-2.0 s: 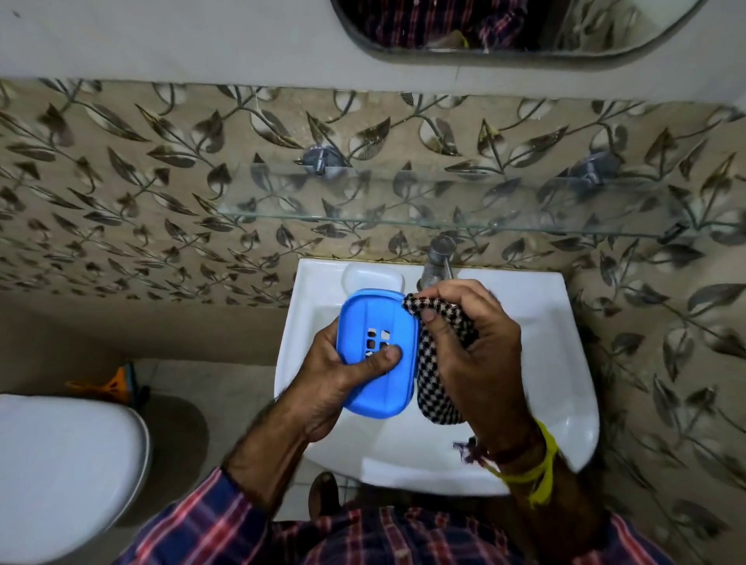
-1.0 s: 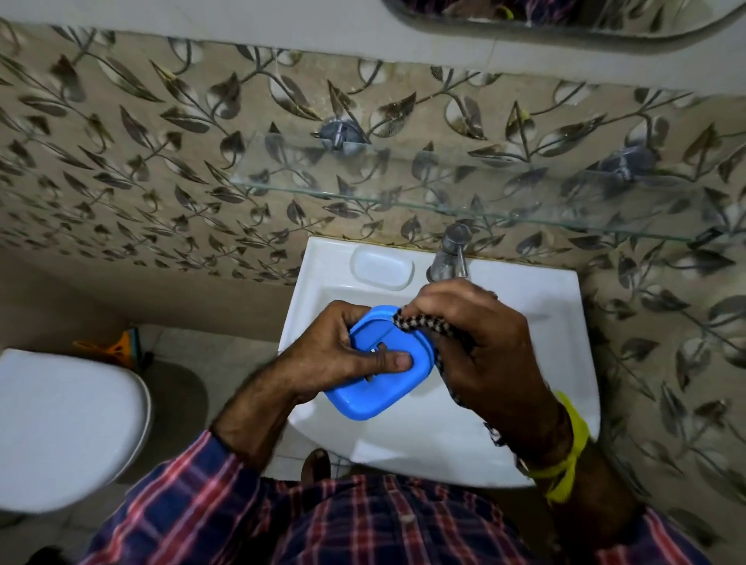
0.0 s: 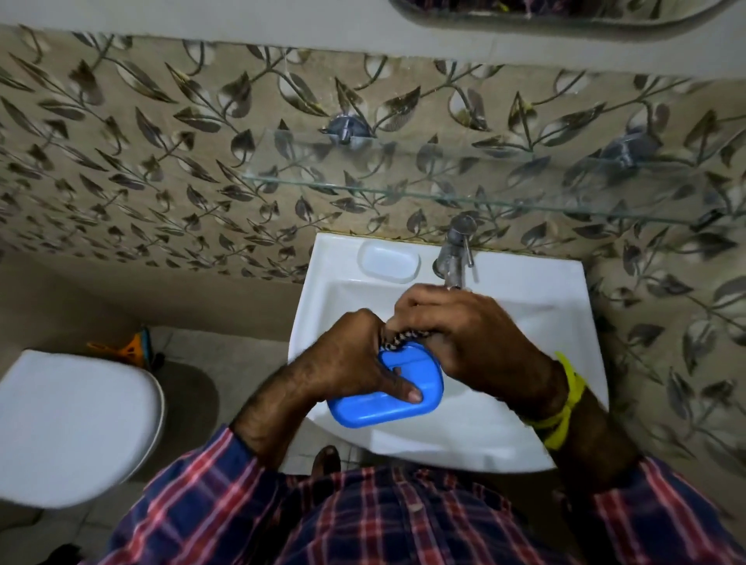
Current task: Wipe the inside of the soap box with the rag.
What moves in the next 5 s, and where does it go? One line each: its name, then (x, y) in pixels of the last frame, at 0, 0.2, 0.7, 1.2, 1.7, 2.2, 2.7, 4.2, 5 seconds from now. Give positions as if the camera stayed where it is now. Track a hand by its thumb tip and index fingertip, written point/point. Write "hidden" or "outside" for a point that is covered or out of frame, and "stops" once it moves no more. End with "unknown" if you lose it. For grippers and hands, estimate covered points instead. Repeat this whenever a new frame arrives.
blue slotted soap box: (387, 387) (392, 393) (387, 374) (399, 352) (401, 338) (398, 350) (398, 338) (410, 280) (411, 280)
black and white checkered rag: (404, 339) (400, 349) (410, 323) (450, 367) (472, 374) (426, 336) (419, 333) (441, 331) (439, 313)
left hand: (422, 397)/(397, 366) (423, 392)/(394, 370) (407, 361)/(380, 362) (403, 303)/(391, 267) (376, 281)/(417, 276) (383, 290)/(424, 290) (383, 281)/(422, 281) (385, 223)/(434, 234) (376, 226)/(441, 252)
right hand: (425, 331)/(387, 331) (429, 339)/(391, 342) (438, 316)/(403, 312) (433, 305)/(444, 292) (443, 306)/(452, 294) (412, 330)/(400, 303) (408, 337)/(395, 308) (436, 336)/(419, 311) (443, 320)/(421, 294)

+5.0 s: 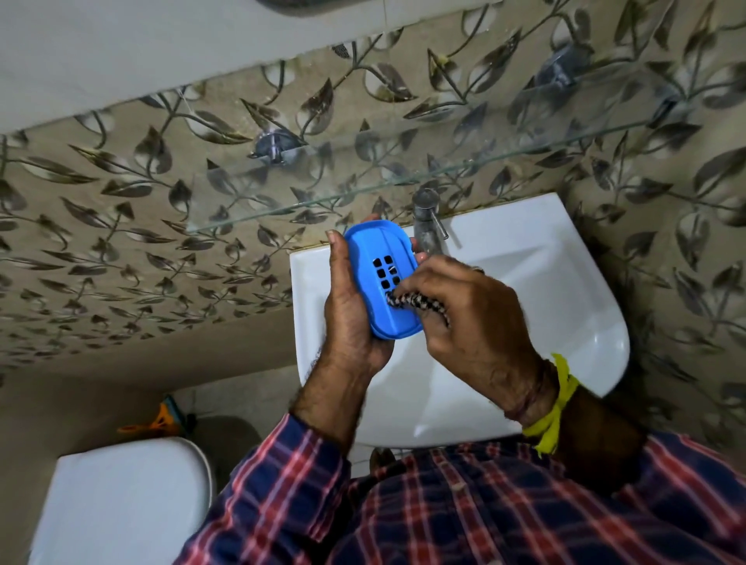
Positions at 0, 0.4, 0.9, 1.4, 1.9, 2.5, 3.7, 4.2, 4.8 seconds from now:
blue slotted soap box: (385, 278) (384, 277) (390, 294) (400, 311) (409, 322) (399, 323) (372, 292) (383, 310) (381, 315)
black and white checkered rag: (422, 303) (417, 312) (418, 291) (419, 271) (419, 268) (420, 278) (421, 332) (432, 352) (429, 359)
left hand: (331, 237)/(405, 241) (333, 237)/(400, 233) (348, 243)/(407, 240) (360, 258)/(412, 248) (368, 269)/(421, 268) (358, 272)/(401, 258) (330, 245)/(377, 237) (352, 267)/(378, 254) (347, 261)/(379, 260)
right hand: (428, 308)/(397, 291) (412, 314)/(389, 291) (408, 298)/(401, 278) (407, 273)/(405, 252) (402, 269)/(396, 251) (403, 277)/(406, 270) (404, 330)/(403, 318) (406, 356)/(403, 352) (399, 365)/(390, 354)

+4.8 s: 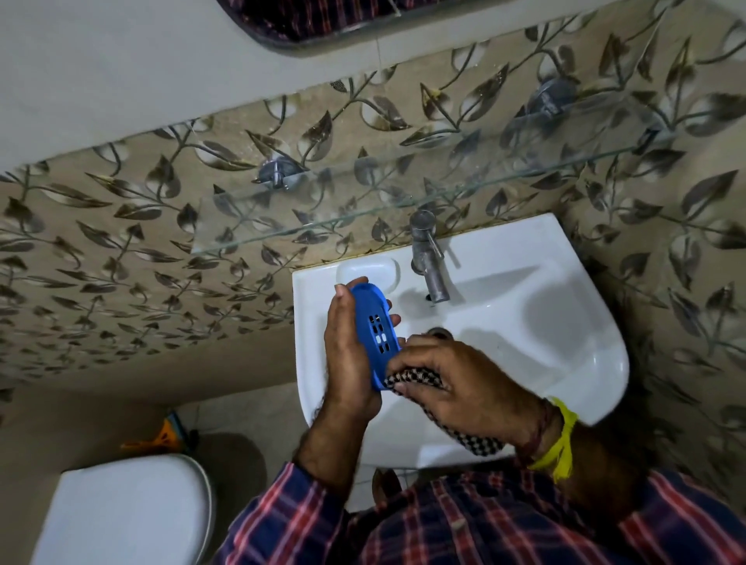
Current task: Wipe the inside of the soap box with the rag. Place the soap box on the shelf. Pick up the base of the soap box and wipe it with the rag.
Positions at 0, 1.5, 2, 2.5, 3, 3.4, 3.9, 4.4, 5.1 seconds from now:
blue slotted soap box: (377, 334) (364, 294) (393, 169) stops
black and white checkered rag: (422, 379) (458, 360) (492, 316) (492, 315) (480, 333) (483, 349) (444, 372) (469, 371) (463, 372)
white soap box base: (368, 273) (368, 273) (368, 273) (368, 273) (368, 273) (344, 282) (368, 330) (518, 343) (470, 361)
left hand: (342, 282)/(375, 281) (338, 298)/(311, 254) (378, 166)/(339, 150) (364, 145)/(331, 136) (341, 278)/(346, 305) (347, 284)/(345, 294) (362, 303)/(355, 295) (410, 300)/(431, 279) (410, 301)/(443, 290)
right hand: (392, 384)/(383, 373) (445, 311)/(442, 301) (480, 261)/(478, 261) (478, 262)/(474, 259) (469, 280)/(462, 280) (474, 292)/(471, 296) (413, 322)/(427, 315) (429, 316)/(430, 314) (423, 315)/(416, 306)

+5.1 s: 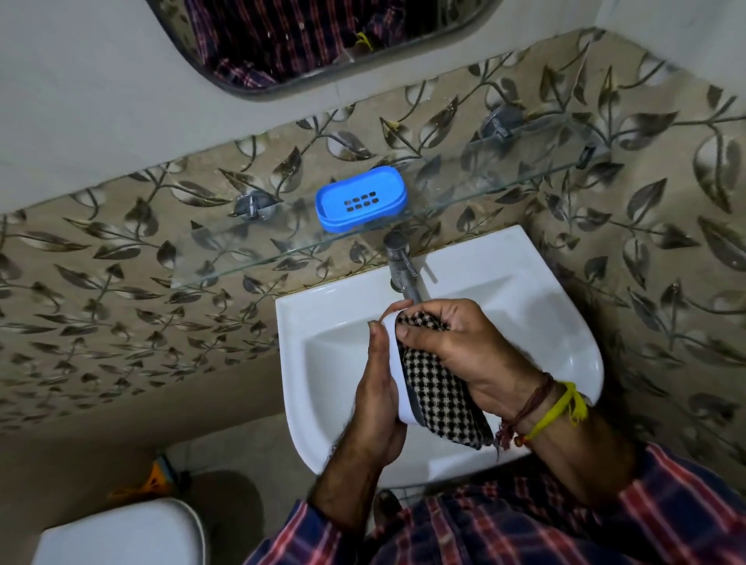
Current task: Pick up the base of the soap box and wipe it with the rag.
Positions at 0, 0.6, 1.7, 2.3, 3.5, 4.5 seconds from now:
black and white checkered rag: (437, 382) (429, 382) (414, 418) (421, 391) (428, 400) (403, 386)
white soap box base: (402, 367) (393, 357) (378, 342) (371, 348) (385, 368) (373, 342)
left hand: (382, 318)/(415, 305) (374, 310)/(406, 303) (354, 290)/(396, 301) (363, 322)/(385, 307) (347, 315)/(402, 312) (320, 279)/(389, 299)
right hand: (396, 331)/(390, 322) (392, 332)/(385, 325) (368, 386)/(374, 377) (377, 334)/(369, 342) (382, 352)/(368, 353) (366, 390)/(376, 381)

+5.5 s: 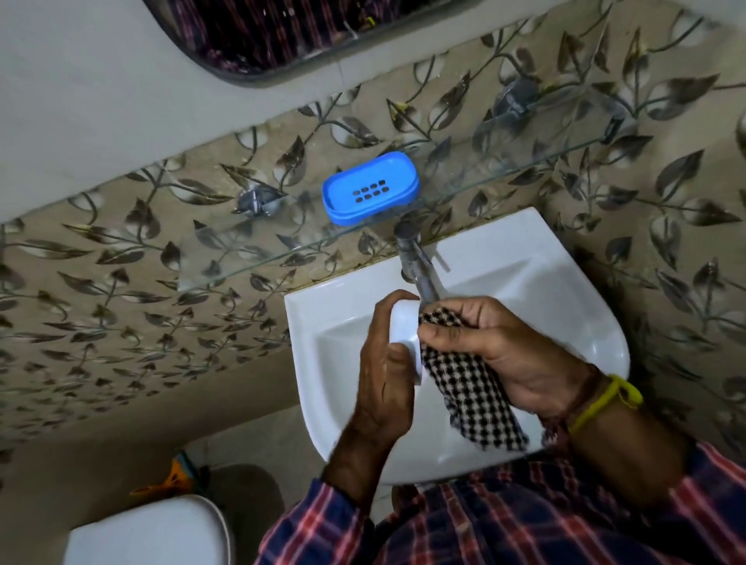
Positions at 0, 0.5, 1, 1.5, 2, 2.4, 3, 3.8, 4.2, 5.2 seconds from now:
black and white checkered rag: (466, 384) (439, 405) (419, 373) (425, 336) (409, 359) (414, 386) (410, 387) (410, 348) (399, 352) (409, 338)
white soap box base: (406, 338) (386, 335) (376, 328) (416, 366) (403, 378) (399, 357) (397, 343) (392, 337) (387, 334) (403, 350)
left hand: (396, 323)/(419, 290) (364, 308)/(413, 301) (302, 289)/(387, 290) (370, 315)/(434, 305) (351, 327)/(424, 313) (337, 318)/(410, 304) (344, 309)/(418, 314) (339, 305)/(409, 301) (336, 308)/(415, 306) (360, 319)/(417, 312)
right hand: (415, 335)/(405, 336) (388, 362)/(379, 354) (412, 369)/(388, 368) (407, 334)/(401, 321) (391, 358)/(375, 348) (404, 392)/(390, 387) (404, 393)/(391, 394) (413, 353)/(403, 351) (400, 353)/(398, 353) (409, 342)/(403, 334)

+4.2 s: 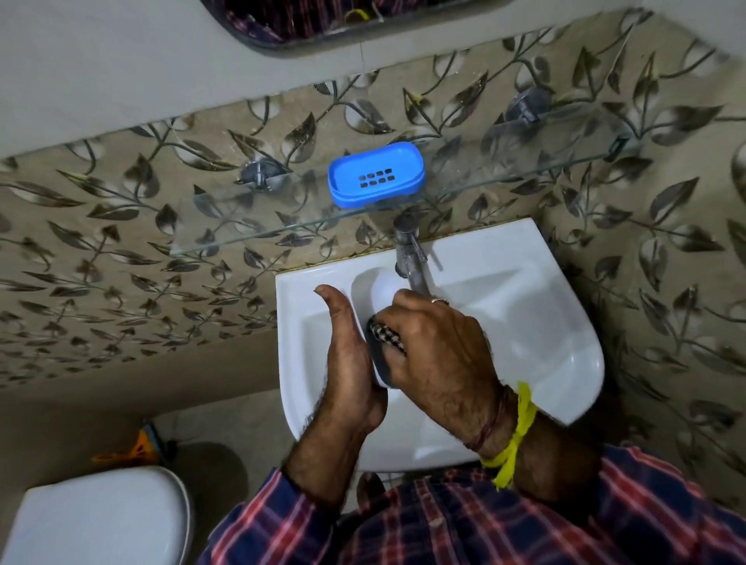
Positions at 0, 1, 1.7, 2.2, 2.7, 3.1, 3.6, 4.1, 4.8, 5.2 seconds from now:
black and white checkered rag: (387, 337) (397, 325) (412, 375) (457, 392) (492, 388) (449, 362) (395, 341) (363, 333) (364, 340) (407, 368)
white soap box base: (377, 318) (390, 335) (399, 332) (375, 331) (400, 348) (391, 364) (382, 373) (362, 366) (362, 363) (333, 344)
left hand: (330, 285)/(407, 295) (353, 298)/(408, 302) (368, 292)/(412, 293) (339, 290)/(354, 272) (351, 308)/(361, 311) (360, 307)/(353, 329) (355, 309)/(355, 324) (324, 307)/(361, 314) (336, 306)/(354, 312) (301, 287)/(323, 293)
right hand: (387, 338)/(386, 338) (397, 329)/(392, 321) (406, 381)/(401, 379) (402, 345)/(410, 329) (437, 366)/(429, 350) (421, 318)/(407, 300) (400, 341)/(359, 332) (373, 336)/(334, 326) (382, 333)/(348, 335) (407, 336)/(365, 335)

